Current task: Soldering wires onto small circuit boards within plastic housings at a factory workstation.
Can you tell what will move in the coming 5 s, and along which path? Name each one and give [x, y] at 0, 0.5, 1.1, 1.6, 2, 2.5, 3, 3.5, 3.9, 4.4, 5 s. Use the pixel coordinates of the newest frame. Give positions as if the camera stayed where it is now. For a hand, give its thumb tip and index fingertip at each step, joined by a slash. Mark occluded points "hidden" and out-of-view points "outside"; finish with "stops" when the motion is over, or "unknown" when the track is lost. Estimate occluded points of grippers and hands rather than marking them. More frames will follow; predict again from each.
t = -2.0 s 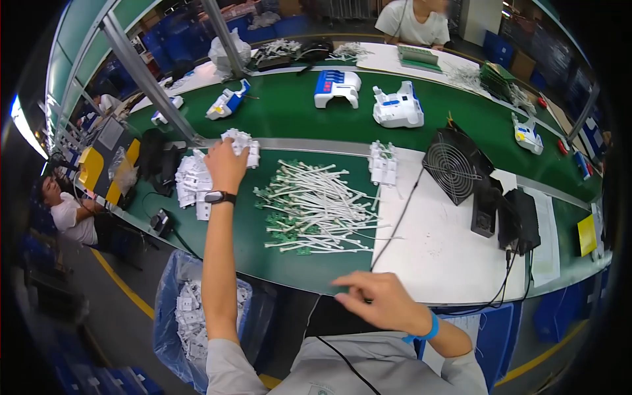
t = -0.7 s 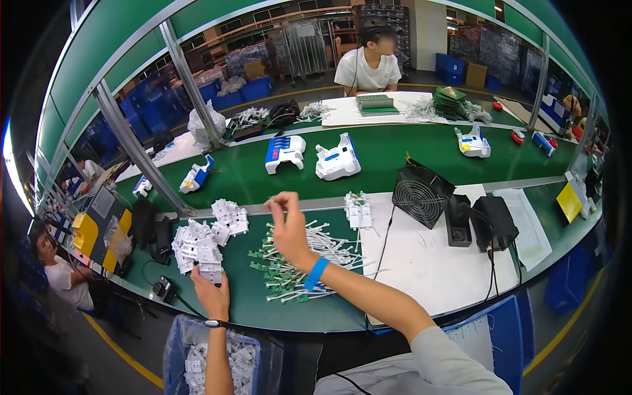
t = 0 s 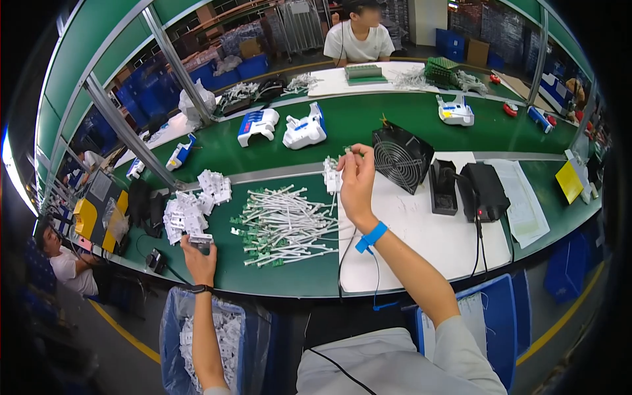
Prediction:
white plastic housing: [200, 242] [201, 242] [201, 244] [199, 240] [195, 243] [262, 265] [296, 273] [323, 249] [356, 234] [352, 219] [353, 199]
small green circuit board with white wire: [349, 151] [369, 154] [359, 182] [343, 195] [340, 196] [330, 246] [322, 255] [351, 242] [385, 228] [366, 215] [363, 195]
left hand: [209, 244]/[186, 235] [209, 242]/[186, 233] [210, 247]/[187, 237] [211, 239]/[188, 234] [207, 241]/[188, 236] [289, 264]/[250, 254] [322, 286]/[286, 258] [343, 270]/[319, 227] [368, 258]/[356, 210] [358, 216]/[355, 204] [356, 199]/[348, 190]
right hand: [347, 153]/[348, 149] [368, 156]/[369, 150] [360, 189]/[357, 175] [347, 198]/[342, 193] [345, 202]/[340, 195] [336, 242]/[323, 237] [322, 259]/[323, 265] [350, 245]/[345, 241] [380, 230]/[371, 226] [368, 215]/[365, 216] [370, 199]/[366, 194]

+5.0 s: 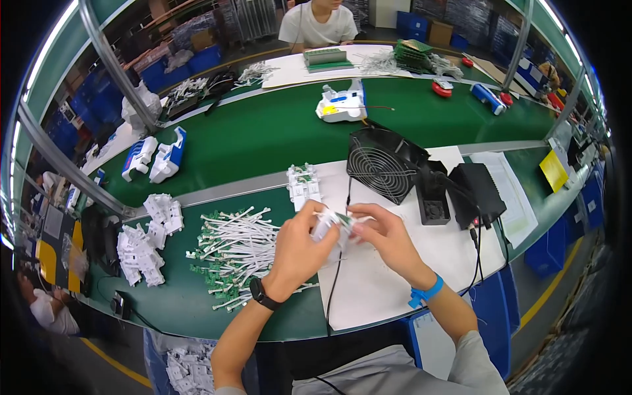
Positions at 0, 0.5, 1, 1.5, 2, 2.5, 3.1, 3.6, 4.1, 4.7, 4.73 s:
white plastic housing: [331, 226] [350, 218] [374, 250] [386, 260] [395, 254] [382, 247] [385, 253] [418, 266] [406, 256] [383, 247] [382, 246]
small green circuit board with white wire: [344, 219] [357, 209] [384, 247] [395, 256] [400, 251] [390, 246] [394, 249] [423, 253] [409, 244] [390, 244] [389, 244]
black soldering iron: [462, 195] [462, 195] [458, 190] [457, 192] [467, 192] [460, 204] [461, 206] [454, 204] [476, 228] [453, 235] [450, 234]
left hand: [335, 226]/[323, 214] [359, 217]/[348, 204] [379, 251]/[374, 224] [387, 260]/[390, 236] [393, 258]/[394, 236] [382, 252]/[379, 233] [384, 252]/[382, 231] [418, 254]/[426, 229] [404, 250]/[411, 221] [363, 265]/[372, 233] [359, 265]/[372, 234]
right hand: [353, 226]/[347, 216] [360, 245]/[360, 237] [439, 190]/[452, 177] [446, 188]/[451, 182] [457, 186]/[460, 181] [450, 196]/[450, 194] [447, 196]/[449, 197] [442, 193]/[448, 197] [472, 230]/[481, 226] [458, 231]/[461, 232] [454, 231]/[458, 233]

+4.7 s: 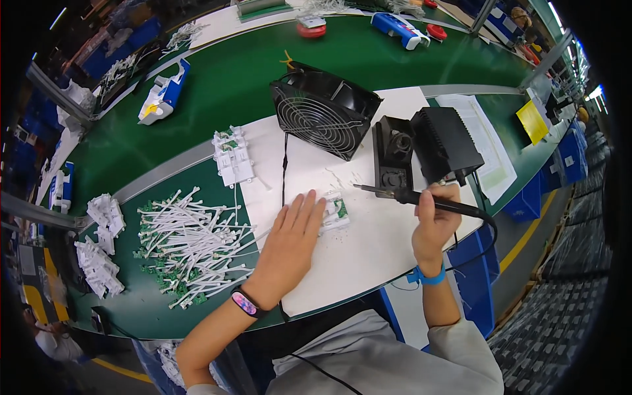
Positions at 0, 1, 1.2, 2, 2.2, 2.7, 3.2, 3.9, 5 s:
small green circuit board with white wire: [342, 209] [335, 207] [335, 207] [335, 208] [335, 208] [334, 209] [337, 200] [337, 189] [337, 187]
black soldering iron: [417, 198] [390, 207] [389, 208] [402, 209] [398, 215] [401, 216] [412, 207] [378, 212] [394, 209]
left hand: [310, 237]/[319, 200] [304, 242]/[331, 213] unknown
right hand: [422, 193]/[428, 194] [392, 205]/[399, 205] [393, 206]/[400, 206] [410, 206]/[417, 208] [400, 212]/[408, 213] [393, 218]/[402, 218] [417, 207]/[422, 204] [372, 212]/[382, 204] [396, 205]/[402, 206]

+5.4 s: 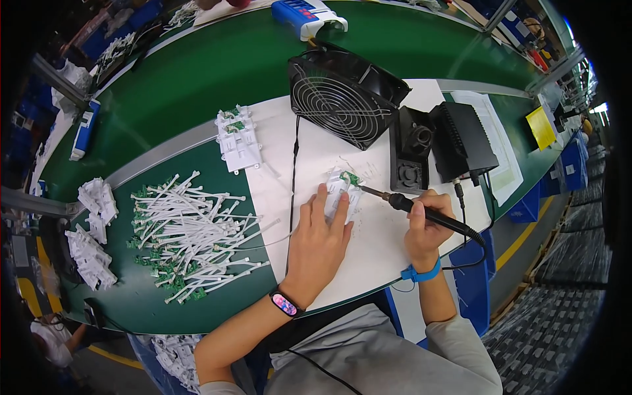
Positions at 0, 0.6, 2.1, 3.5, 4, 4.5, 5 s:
white plastic housing: [342, 195] [335, 194] [198, 148] stops
small green circuit board with white wire: [350, 178] [341, 172] [195, 133] stops
black soldering iron: [413, 207] [447, 212] [437, 141] [446, 154] stops
white plastic housing: hidden hidden hidden [97, 272] [96, 256] [100, 257] [112, 264]
small green circuit board with white wire: hidden hidden hidden [120, 198] [77, 211] [104, 259] [123, 257]
left hand: [344, 225]/[344, 194] [331, 226]/[326, 188] [102, 228]/[83, 226] [111, 272]/[79, 271] [83, 260]/[89, 246] [84, 267]/[97, 244] [96, 271]/[113, 244]
right hand: [411, 201]/[417, 204] [459, 216]/[458, 210] [425, 129]/[429, 122] [118, 203]/[119, 192] [77, 224]/[72, 199] [111, 263]/[102, 263] [123, 262]/[104, 254]

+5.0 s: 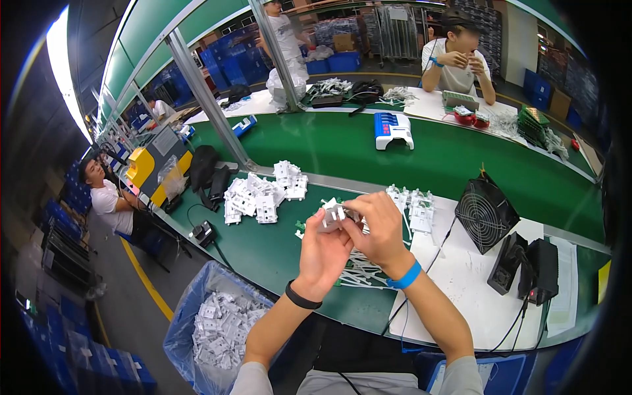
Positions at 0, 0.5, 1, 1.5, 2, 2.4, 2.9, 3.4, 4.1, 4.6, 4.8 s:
white plastic housing: [333, 215] [339, 245] [345, 254] [346, 264] [344, 269] [344, 275] [349, 268] [372, 232] [431, 266] [451, 290] [454, 286]
small green circuit board with white wire: [354, 216] [357, 244] [355, 243] [355, 250] [354, 256] [359, 267] [363, 262] [388, 233] [444, 267] [460, 291] [460, 289]
left hand: [319, 209]/[341, 207] [338, 230]/[340, 224] [348, 244]/[351, 242] [345, 246]/[348, 252] [346, 250]/[349, 259] [356, 260]/[349, 271] [361, 260]/[358, 262] [379, 224]/[377, 223] [439, 269]/[444, 249] [455, 293]/[461, 275] [457, 287]/[462, 267]
right hand: [344, 220]/[349, 206] [348, 249]/[368, 242] [355, 247]/[368, 241] [356, 254]/[367, 255] [354, 259]/[363, 260] [356, 269]/[367, 273] [360, 261]/[385, 261] [395, 242]/[397, 243] [489, 277]/[490, 286] [514, 257]/[521, 253] [516, 259]/[522, 256]

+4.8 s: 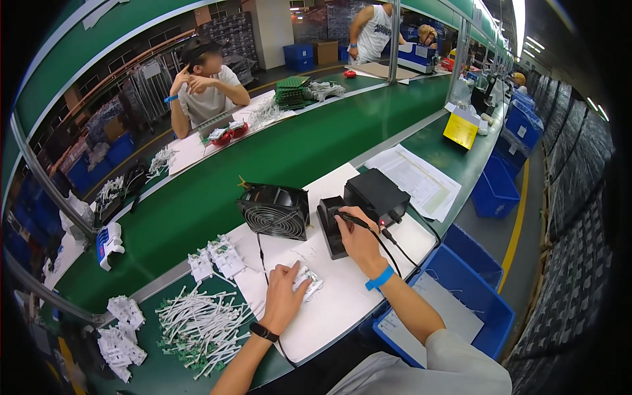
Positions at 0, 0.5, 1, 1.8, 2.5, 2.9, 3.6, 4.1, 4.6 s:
black soldering iron: [355, 220] [359, 213] [362, 214] [365, 222] [359, 252] [351, 258] [350, 254] [352, 255] [361, 252]
small green circuit board with white wire: [315, 279] [309, 272] [307, 268] [307, 269] [310, 278] stops
left hand: [309, 282]/[298, 264] [306, 278]/[295, 261] [304, 275]/[294, 259] [302, 274]/[293, 259] [306, 297]/[304, 280] [304, 299]/[308, 284] [304, 298]/[308, 283] [304, 299]/[308, 284] [305, 297]/[308, 277]
right hand: [338, 216]/[342, 209] [339, 207]/[343, 205] [342, 209]/[345, 207] [342, 215]/[347, 214] [358, 247]/[361, 244] [349, 256]/[353, 253] [349, 249]/[353, 248] [347, 254]/[351, 253] [359, 246]/[363, 246]

